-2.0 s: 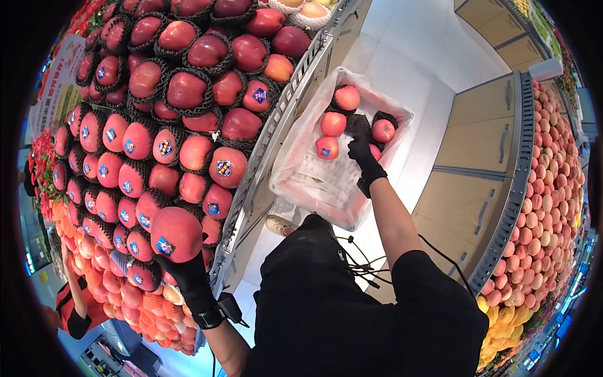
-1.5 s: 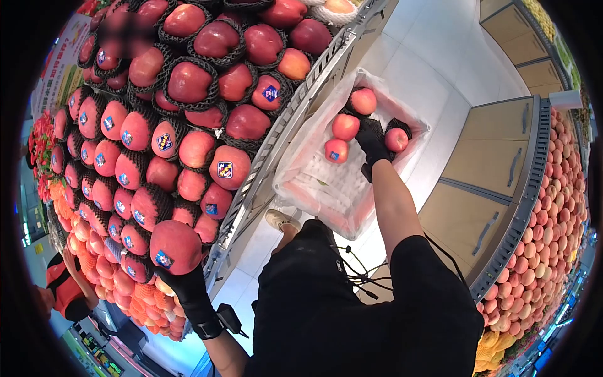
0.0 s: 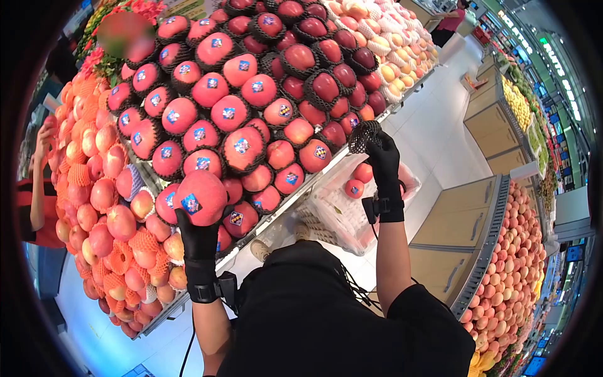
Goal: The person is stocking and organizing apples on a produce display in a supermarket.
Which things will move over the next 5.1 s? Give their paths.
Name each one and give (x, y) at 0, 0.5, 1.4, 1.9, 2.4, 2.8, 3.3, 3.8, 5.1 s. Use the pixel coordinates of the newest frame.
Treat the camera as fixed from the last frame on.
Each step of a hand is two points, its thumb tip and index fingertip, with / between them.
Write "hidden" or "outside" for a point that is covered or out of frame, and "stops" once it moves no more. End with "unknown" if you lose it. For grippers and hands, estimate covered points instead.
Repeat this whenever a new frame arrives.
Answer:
large red apple with blue sticker: (202, 198) (191, 196) (204, 188) (223, 176) (190, 163) (174, 156) (193, 145) (237, 122) (209, 116)
black foam net sleeve: (364, 137) (284, 122) (208, 122) (205, 128) (190, 128) (153, 127) (160, 120) (161, 128) (175, 119)
left hand: (195, 208)/(194, 190) (164, 211)/(193, 188) (216, 206)/(190, 167) (243, 195)/(206, 152) (191, 166)/(183, 145) (166, 151)/(171, 141) (190, 146)/(172, 129) (171, 148)/(161, 143) (197, 153)/(184, 115)
right hand: (370, 142)/(374, 132) (293, 102)/(296, 99) (221, 100)/(232, 99) (212, 112)/(225, 108) (216, 110)/(218, 103) (204, 132)/(203, 114) (208, 158)/(200, 134) (243, 135)/(236, 112) (199, 145)/(208, 98)

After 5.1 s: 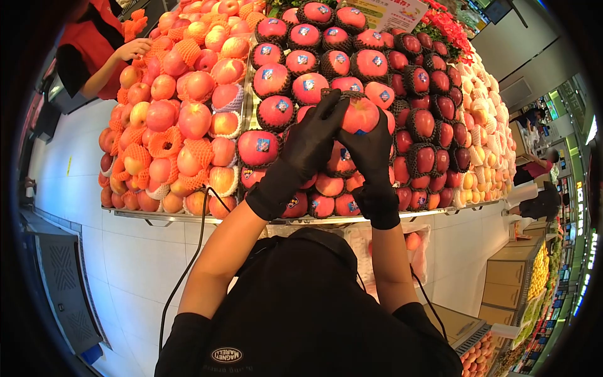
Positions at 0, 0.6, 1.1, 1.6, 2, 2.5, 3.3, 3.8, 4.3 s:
large red apple with blue sticker: (358, 117) (361, 123) (352, 123) (333, 124) (320, 120) (320, 130) stops
black foam net sleeve: (339, 97) (343, 110) (333, 116) (321, 111) (320, 144) (339, 110) (324, 106) (319, 106) (319, 107)
left hand: (328, 134)/(347, 101) (328, 112)/(321, 92) (319, 112)/(316, 104) (332, 132)/(326, 107) (294, 111)/(315, 111) (321, 134)/(314, 114) (313, 124)/(313, 112) (319, 122)/(321, 113) (312, 121)/(310, 109)
right hand: (336, 130)/(363, 103) (336, 139)/(370, 107) (330, 143)/(358, 106) (320, 142)/(342, 108) (352, 116)/(354, 107) (354, 116)/(353, 118) (348, 106)/(348, 107) (347, 116)/(348, 111) (356, 124)/(343, 107)

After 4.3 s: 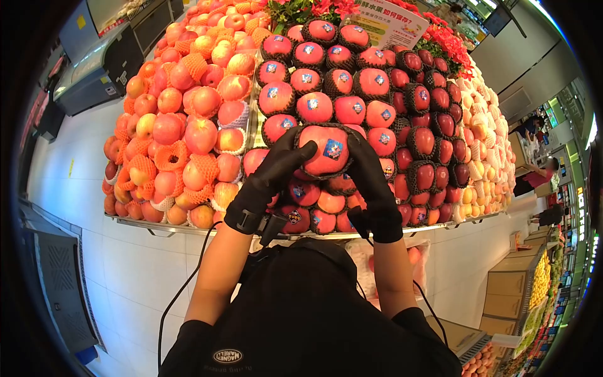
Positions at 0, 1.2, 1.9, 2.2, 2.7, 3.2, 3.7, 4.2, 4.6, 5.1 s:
large red apple with blue sticker: (324, 150) (308, 145) (309, 137) (299, 147) (320, 151) (366, 127) (387, 106) (388, 138) (384, 178) (380, 181)
black foam net sleeve: (323, 130) (287, 149) (310, 137) (288, 149) (311, 151) (353, 128) (374, 108) (377, 139) (372, 178) (369, 181)
left hand: (317, 144)/(315, 131) (275, 137)/(304, 123) (267, 138)/(288, 132) (274, 142)/(290, 130) (301, 146)/(311, 132) (248, 124)/(260, 117) (210, 145)/(222, 137) (223, 146)/(234, 141) (254, 140)/(267, 135) (346, 192)/(346, 158)
right hand: (359, 148)/(347, 130) (322, 178)/(340, 107) (314, 140)/(315, 118) (294, 171)/(310, 115) (314, 182)/(325, 131) (361, 149)/(377, 105) (381, 121)/(394, 83) (386, 153)/(394, 118) (382, 195)/(383, 163) (378, 195)/(382, 166)

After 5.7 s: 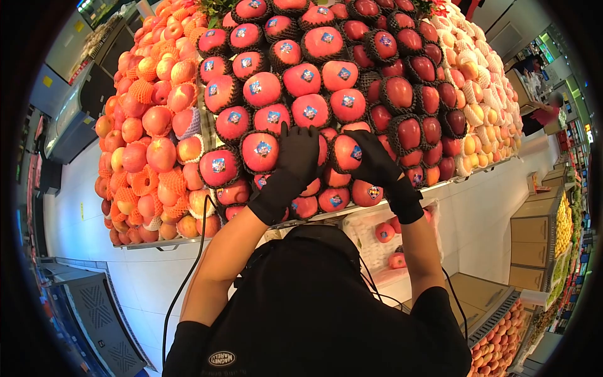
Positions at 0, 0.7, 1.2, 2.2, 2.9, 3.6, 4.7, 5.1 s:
black foam net sleeve: (334, 154) (333, 153) (364, 154) (334, 158) stops
left hand: (319, 163)/(314, 128) (320, 168)/(313, 127) (348, 171)/(347, 131) (252, 164)/(228, 140) (265, 178)/(240, 146) (277, 185)/(258, 153) (303, 220)/(306, 190) (356, 231)/(367, 210)
right hand: (348, 166)/(348, 134) (354, 174)/(368, 128) (359, 170)/(366, 137) (343, 163)/(356, 135) (327, 165)/(333, 140) (310, 176)/(314, 150) (369, 243)/(391, 236) (392, 264)/(410, 260)

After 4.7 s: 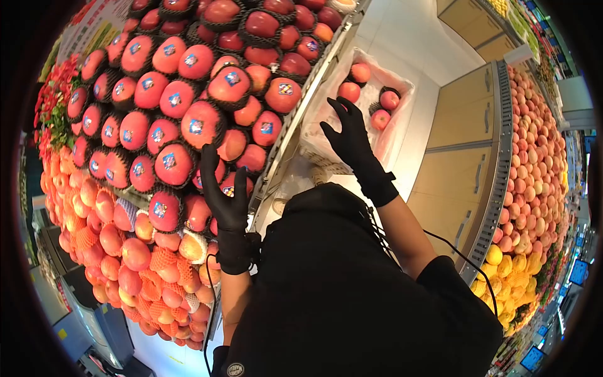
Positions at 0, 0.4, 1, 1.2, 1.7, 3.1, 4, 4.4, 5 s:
red-yellow apple with blue sticker: (345, 111) (345, 111) (345, 111) (345, 111) (344, 109) (356, 98) (231, 123) (203, 160) (200, 157)
left hand: (241, 170)/(212, 147) (295, 129)/(281, 104) (310, 126)/(300, 104) (308, 130)/(295, 109) (296, 142)/(279, 123) (275, 145)/(256, 125) (248, 160)/(198, 135) (227, 177)/(170, 155) (221, 179)/(164, 153)
right hand: (323, 126)/(331, 101) (368, 124)/(378, 105) (369, 124)/(378, 111) (357, 122)/(367, 106) (337, 112)/(356, 104) (352, 103)/(359, 89) (251, 143)/(211, 100) (226, 182)/(174, 140) (210, 186)/(182, 135)

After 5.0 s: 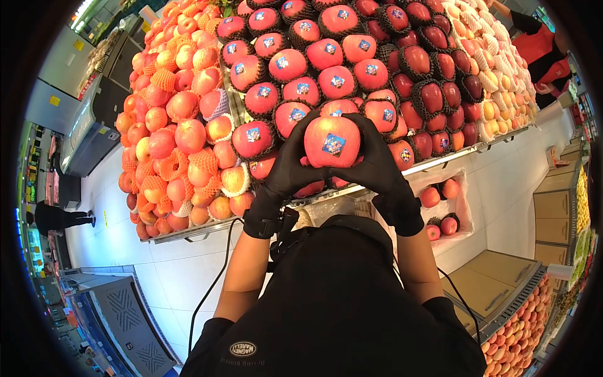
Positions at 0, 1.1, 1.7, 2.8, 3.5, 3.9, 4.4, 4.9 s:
red-yellow apple with blue sticker: (332, 142) (328, 145) (329, 138) (327, 131) (324, 128) (332, 129) (328, 142) (325, 138)
left hand: (338, 173)/(317, 113) (333, 178)/(313, 118) (335, 173)/(302, 108) (298, 132)/(306, 126) (308, 141)/(316, 129) (322, 162)/(313, 118) (324, 173)/(307, 117) (327, 176)/(304, 111)
right hand: (329, 170)/(343, 119) (330, 171)/(340, 116) (332, 159)/(342, 115) (354, 139)/(348, 118) (343, 147)/(340, 120) (346, 150)/(353, 109) (338, 167)/(344, 114) (340, 163)/(344, 114)

